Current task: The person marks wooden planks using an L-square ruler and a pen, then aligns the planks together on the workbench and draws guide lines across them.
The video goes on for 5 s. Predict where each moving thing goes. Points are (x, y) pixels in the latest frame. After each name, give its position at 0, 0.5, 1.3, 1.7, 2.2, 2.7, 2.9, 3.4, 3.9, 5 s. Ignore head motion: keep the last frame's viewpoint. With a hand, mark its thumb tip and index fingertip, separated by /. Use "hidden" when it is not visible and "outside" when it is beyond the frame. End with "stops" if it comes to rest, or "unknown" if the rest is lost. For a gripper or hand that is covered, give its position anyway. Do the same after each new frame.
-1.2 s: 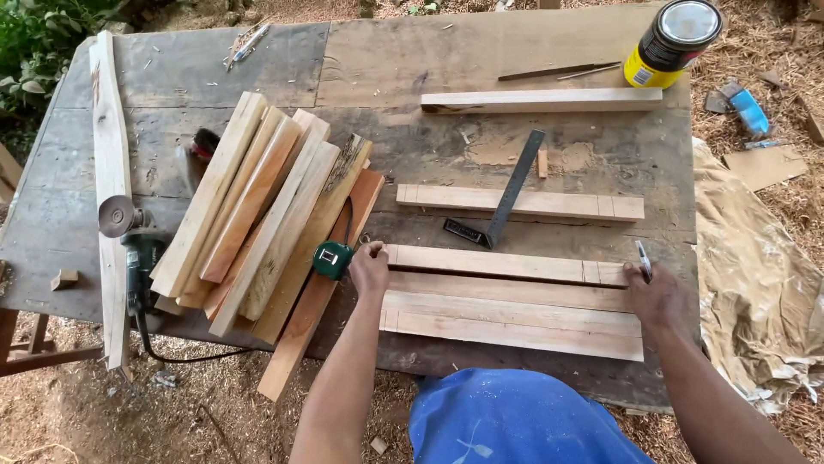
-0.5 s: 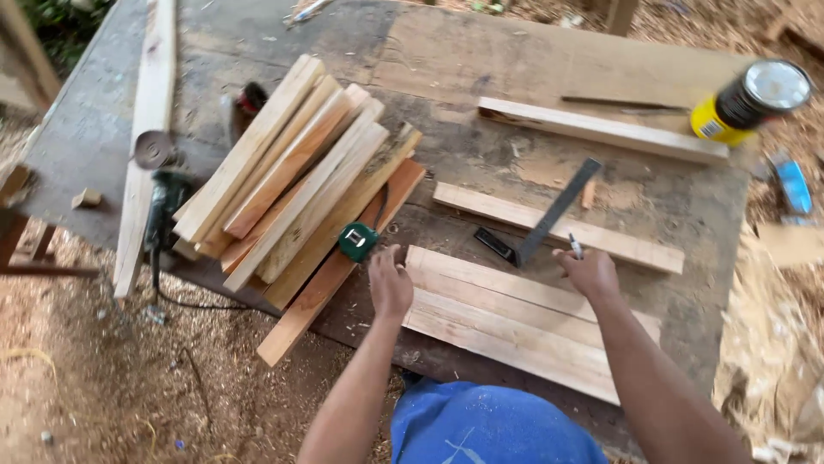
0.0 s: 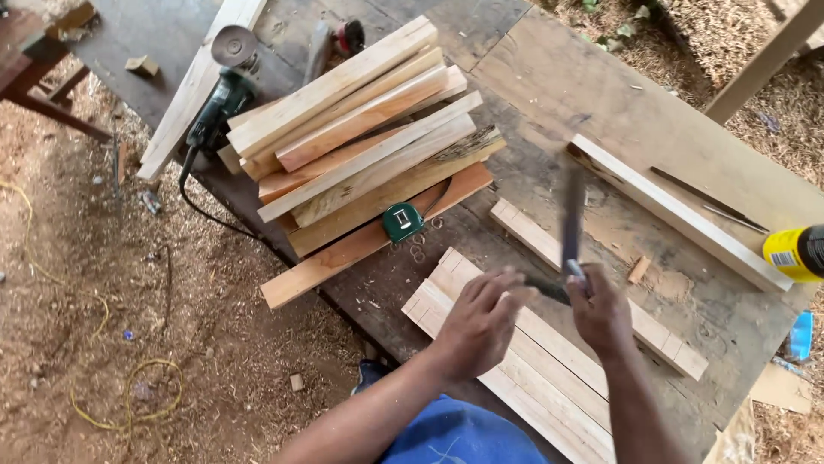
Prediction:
black L-square ruler: (570, 247) (470, 289) (463, 261) stops
white pen: (577, 273) (519, 287) (504, 254) stops
left hand: (503, 304)/(522, 280) (444, 321)/(438, 325) (444, 316)/(438, 283) (435, 316)/(438, 285) (433, 315)/(439, 287) (432, 315)/(439, 288) (433, 313)/(439, 289) (434, 311)/(438, 288) (431, 313)/(440, 287) (437, 316)/(446, 295)
right hand: (571, 282)/(572, 279) (506, 292)/(510, 286) (495, 264)/(499, 257) (495, 263)/(502, 259) (495, 264)/(500, 258) (494, 264)/(498, 259) (494, 264)/(498, 260) (495, 266)/(498, 260) (496, 266)/(500, 262) (502, 261)/(507, 256)

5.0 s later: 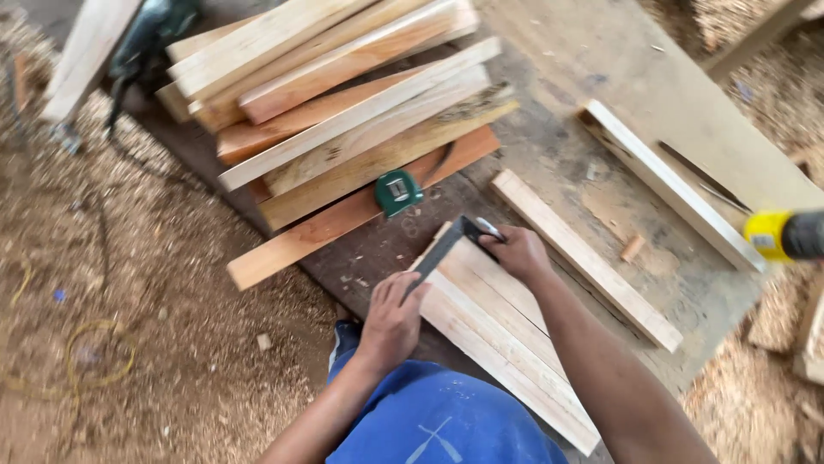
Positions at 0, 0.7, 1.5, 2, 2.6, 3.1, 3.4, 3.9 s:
black L-square ruler: (444, 245) (707, 416) (599, 425) (558, 298) (490, 203) (470, 221) (475, 221) (694, 399)
white pen: (489, 229) outside outside (577, 354) (536, 228) (512, 239) (512, 236) (664, 442)
pale marked wooden plank: (518, 298) (518, 298) (515, 308) (434, 274) (443, 315) (483, 358) (506, 360) (507, 360)
set of side-by-side pale planks: (500, 338) (500, 338) (488, 341) (442, 324) (485, 318) (509, 337) (526, 328) (535, 332)
left hand: (416, 306)/(427, 284) (528, 364)/(548, 348) (530, 327)/(533, 312) (435, 299)/(438, 273) (445, 335)/(434, 331) (483, 380)/(475, 390) (493, 375)/(482, 382) (555, 297)/(569, 279)
right hand: (482, 239)/(486, 233) (671, 455)/(658, 450) (564, 459)/(550, 448) (556, 348)/(553, 338) (520, 241)/(522, 231) (503, 254)/(505, 244) (505, 253)/(508, 247) (653, 427)/(651, 413)

